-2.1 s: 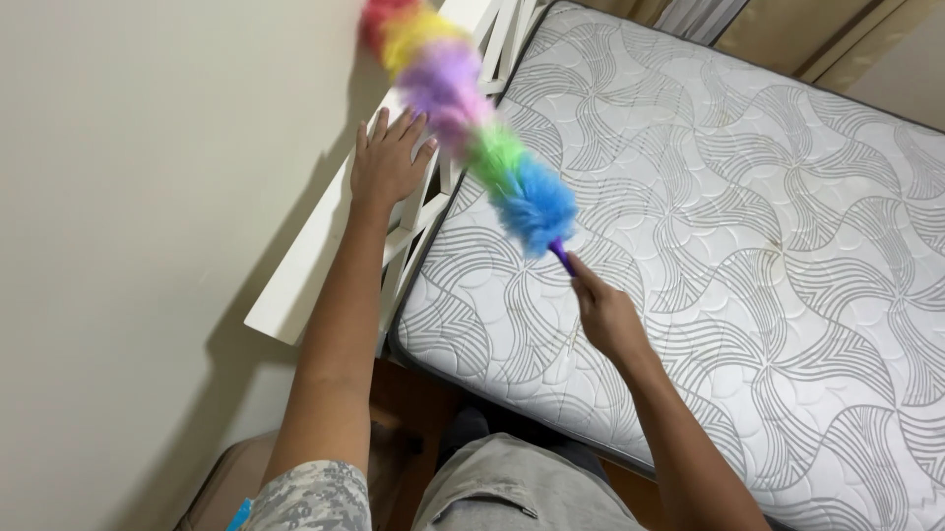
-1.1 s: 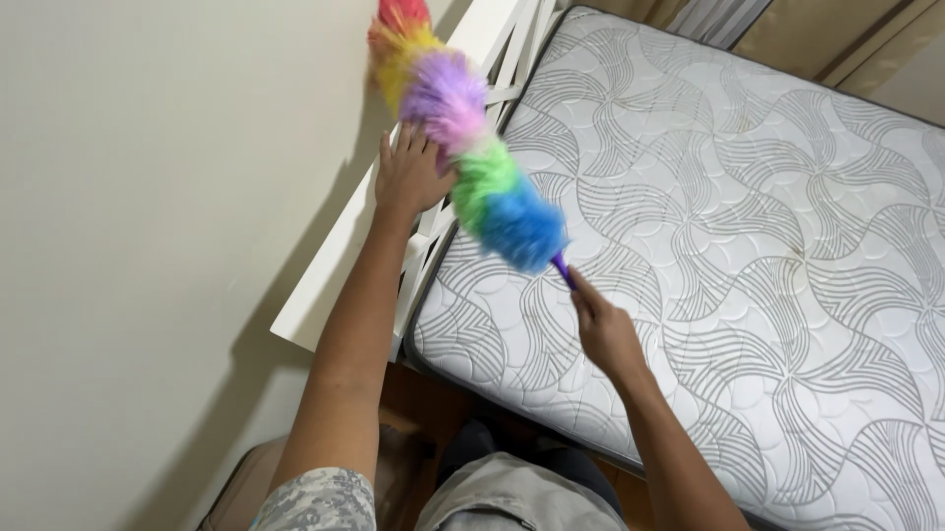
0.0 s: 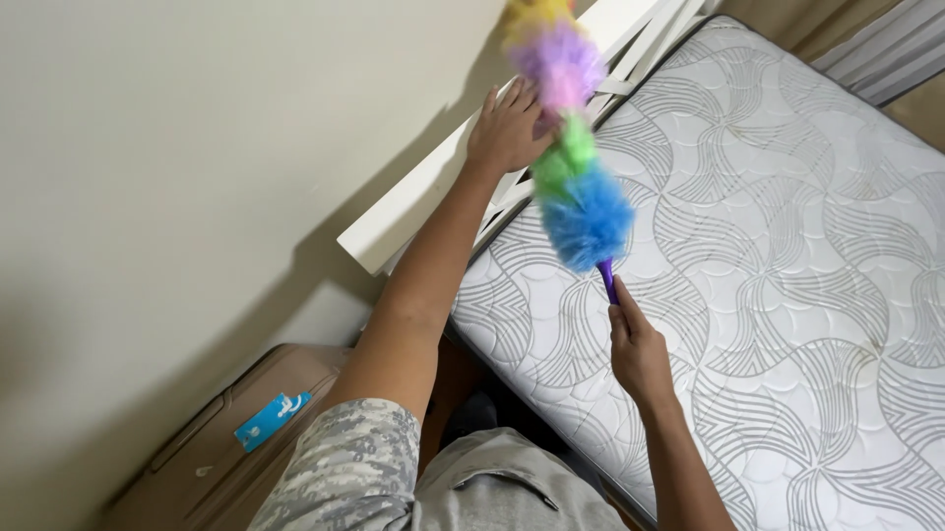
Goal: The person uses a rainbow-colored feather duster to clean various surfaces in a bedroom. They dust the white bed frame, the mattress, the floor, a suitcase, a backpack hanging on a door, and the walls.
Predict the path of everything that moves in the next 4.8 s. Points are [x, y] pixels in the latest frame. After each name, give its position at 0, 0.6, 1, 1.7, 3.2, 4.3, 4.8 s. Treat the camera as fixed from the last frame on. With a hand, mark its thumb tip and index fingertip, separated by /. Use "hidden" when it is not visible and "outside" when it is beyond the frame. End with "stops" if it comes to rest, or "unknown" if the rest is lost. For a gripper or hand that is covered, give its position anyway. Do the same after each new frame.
rainbow feather duster: [569, 159] [577, 150] [580, 125] [616, 103] outside outside outside
left hand: [561, 130]/[542, 87] [552, 140]/[544, 102] [546, 135]/[536, 87] [562, 132]/[544, 81] [593, 62]/[587, 32] outside outside
right hand: [615, 309]/[621, 278] [599, 304]/[612, 266] [590, 280]/[603, 244] [629, 246]/[646, 213] [715, 106]/[730, 84] outside outside

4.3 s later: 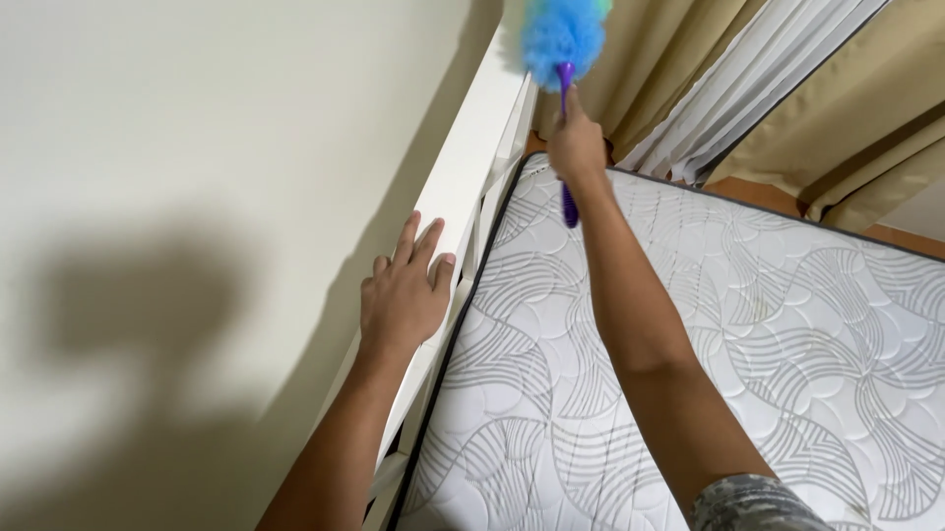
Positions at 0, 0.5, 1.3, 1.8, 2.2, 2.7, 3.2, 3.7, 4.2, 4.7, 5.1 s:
rainbow feather duster: [561, 27] [561, 100] [520, 149] [549, 95] [561, 83] [567, 116] [559, 246] [552, 132] [568, 80] [525, 172] [526, 170]
left hand: [447, 259]/[435, 223] [444, 254]/[431, 215] [458, 239]/[428, 203] [462, 231]/[437, 195] [458, 235]/[434, 199] [445, 238]/[426, 199] [414, 350]/[397, 291] [428, 350]/[396, 301] stops
right hand: [569, 108]/[582, 81] [558, 207]/[570, 172] [540, 235]/[552, 203] [542, 227]/[561, 195] [525, 220]/[543, 187] [539, 247]/[550, 224] [504, 360]/[519, 332] [534, 240]/[547, 213] [531, 186]/[546, 159] [497, 234]/[513, 210] [502, 255]/[517, 234]

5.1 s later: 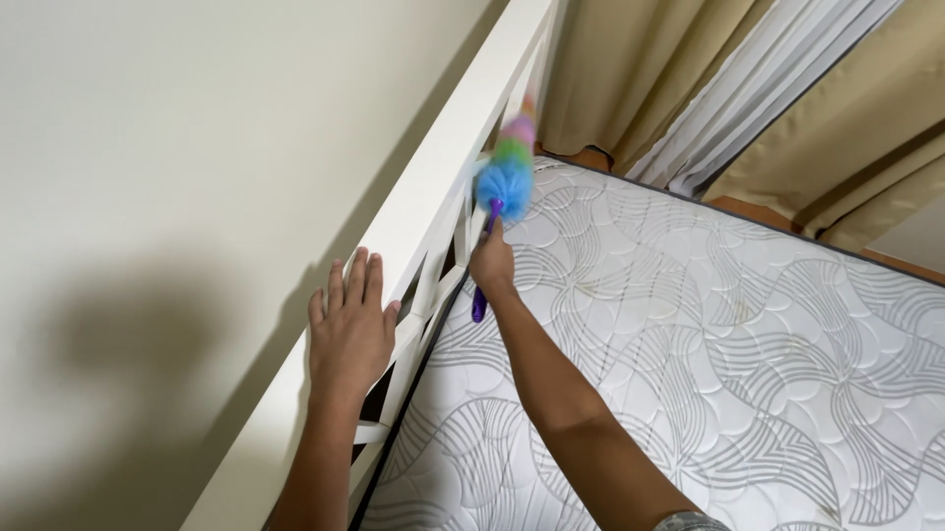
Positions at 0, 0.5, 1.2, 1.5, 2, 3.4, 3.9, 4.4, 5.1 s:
rainbow feather duster: [511, 158] [496, 156] [484, 198] [475, 289] [458, 283] [388, 326] [343, 494] [338, 463] outside
left hand: [396, 301]/[373, 255] [392, 299]/[371, 256] [391, 300]/[369, 255] [391, 296]/[370, 252] [391, 296]/[369, 252] [319, 438]/[297, 386] outside outside outside
right hand: [484, 236]/[500, 218] [464, 264]/[480, 241] [431, 336]/[455, 310] [443, 377]/[460, 356] [424, 401]/[424, 400] [318, 488]/[339, 476] outside outside outside

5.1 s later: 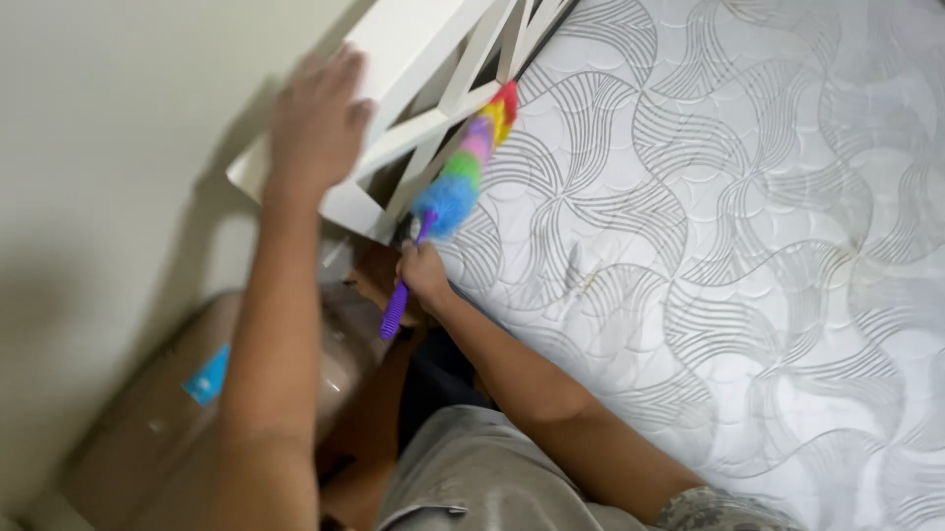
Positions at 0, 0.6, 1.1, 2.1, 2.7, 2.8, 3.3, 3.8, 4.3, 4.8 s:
rainbow feather duster: [462, 171] [400, 191] [373, 178] [507, 384] [513, 344] [511, 297] [392, 208] [469, 277] [600, 352] outside
left hand: [370, 109]/[360, 60] [314, 149]/[294, 111] [296, 189]/[297, 152] [363, 311]/[390, 289] [443, 278]/[425, 257] [391, 269]/[371, 250] [338, 298]/[316, 267] [447, 413]/[433, 387] [518, 400]/[506, 386] [627, 456]/[615, 442]
right hand: [397, 248]/[395, 261] [286, 299]/[295, 293] [255, 322]/[270, 314] [601, 438]/[609, 432] [536, 401]/[532, 392] [494, 350]/[489, 350] [354, 261]/[364, 260] [481, 337]/[487, 317] [578, 409]/[573, 410] outside

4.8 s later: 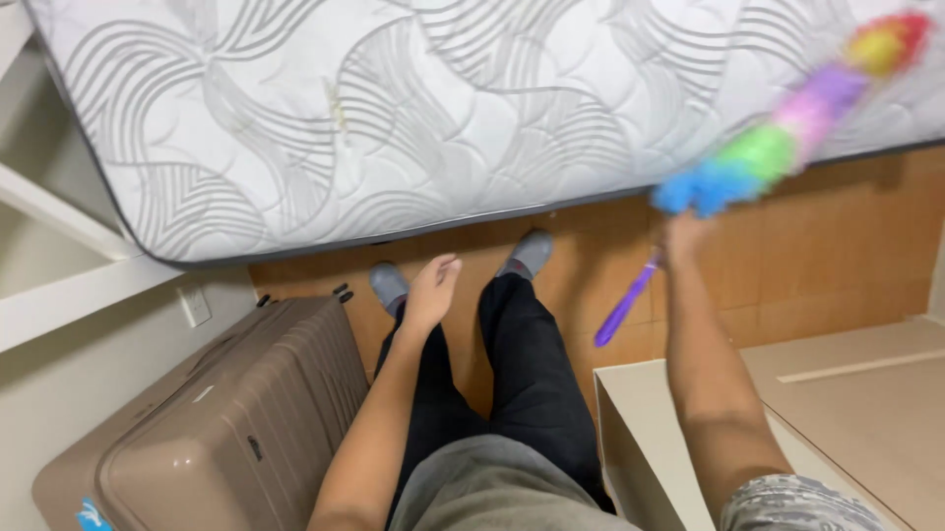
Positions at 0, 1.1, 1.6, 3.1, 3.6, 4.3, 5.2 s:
rainbow feather duster: [756, 156] [393, 189] [914, 131] outside outside outside outside
left hand: [458, 264]/[453, 256] [405, 181]/[413, 198] [632, 189]/[611, 179] outside outside outside outside
right hand: [681, 199]/[678, 207] [530, 231]/[532, 225] [824, 229]/[801, 235] outside outside outside outside

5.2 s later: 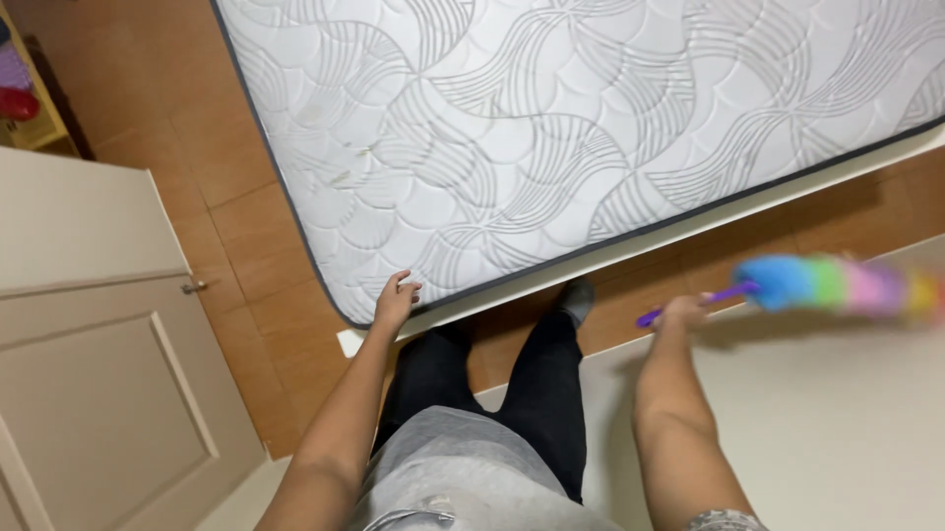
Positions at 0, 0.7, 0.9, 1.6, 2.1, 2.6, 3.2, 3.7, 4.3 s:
rainbow feather duster: [820, 283] [388, 232] [391, 197] outside [400, 238] [421, 84] outside outside outside
left hand: [414, 285]/[411, 273] [409, 226]/[436, 235] [401, 199]/[424, 204] [517, 167]/[486, 163] [443, 212]/[451, 227] [466, 127]/[473, 130] [502, 108]/[497, 117] [469, 15]/[465, 38] [486, 57]/[460, 68]
right hand: [713, 294]/[681, 299] [524, 280]/[532, 283] [521, 271]/[521, 264] [757, 89]/[729, 123] [517, 203]/[537, 202] [573, 125]/[591, 134] outside/[690, 15] outside outside/[600, 2]

